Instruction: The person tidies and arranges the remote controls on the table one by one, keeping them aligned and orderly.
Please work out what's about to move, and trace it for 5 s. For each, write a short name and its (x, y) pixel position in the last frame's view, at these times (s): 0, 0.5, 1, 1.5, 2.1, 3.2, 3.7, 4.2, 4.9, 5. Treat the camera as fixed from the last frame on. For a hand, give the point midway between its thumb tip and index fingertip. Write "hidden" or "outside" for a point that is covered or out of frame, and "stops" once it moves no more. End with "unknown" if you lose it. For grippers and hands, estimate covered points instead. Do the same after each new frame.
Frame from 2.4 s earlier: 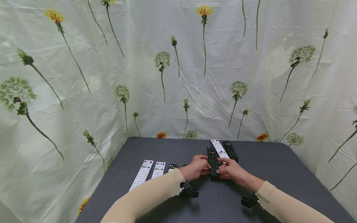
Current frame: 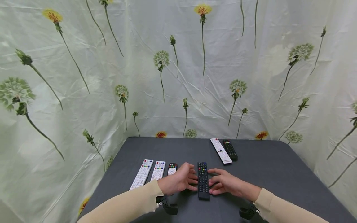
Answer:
left hand: (194, 171) (194, 173) (196, 176) (202, 164) (208, 148) (217, 151) (217, 151) (217, 152) stops
right hand: (208, 178) (208, 179) (209, 179) (216, 169) (227, 149) (226, 153) (224, 154) stops

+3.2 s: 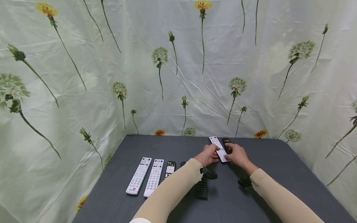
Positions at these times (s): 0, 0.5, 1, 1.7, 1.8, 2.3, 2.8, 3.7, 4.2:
white remote control: (219, 149) (219, 149) (219, 148) (219, 146) (220, 146) (219, 148) (217, 153) (218, 170) (219, 176)
left hand: (216, 150) (216, 150) (216, 151) (216, 154) (216, 153) (215, 155) (213, 158) (213, 177) (215, 181)
right hand: (224, 151) (223, 153) (222, 151) (222, 153) (222, 153) (221, 156) (220, 159) (220, 177) (221, 183)

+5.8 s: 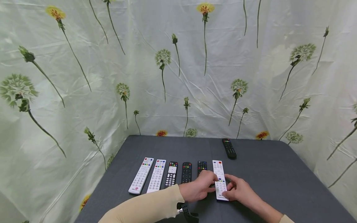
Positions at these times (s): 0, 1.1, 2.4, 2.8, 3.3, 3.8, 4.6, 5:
short rounded black remote control: (229, 149) (229, 149) (229, 149) (229, 147) (229, 147) (229, 147) (231, 147) (231, 156)
left hand: (216, 179) (217, 162) (222, 149) (224, 149) (227, 153) (229, 152) (229, 155) (227, 160)
right hand: (223, 187) (229, 167) (236, 151) (235, 152) (234, 154) (234, 151) (235, 152) (236, 161)

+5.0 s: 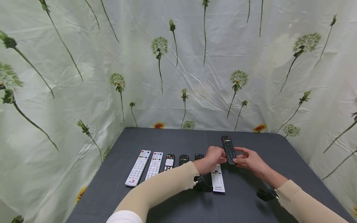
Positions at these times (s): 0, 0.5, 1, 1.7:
short rounded black remote control: (229, 150) (231, 163) (235, 170) (235, 174)
left hand: (225, 154) (228, 158) (231, 168) (230, 170)
right hand: (233, 155) (235, 167) (240, 175) (239, 178)

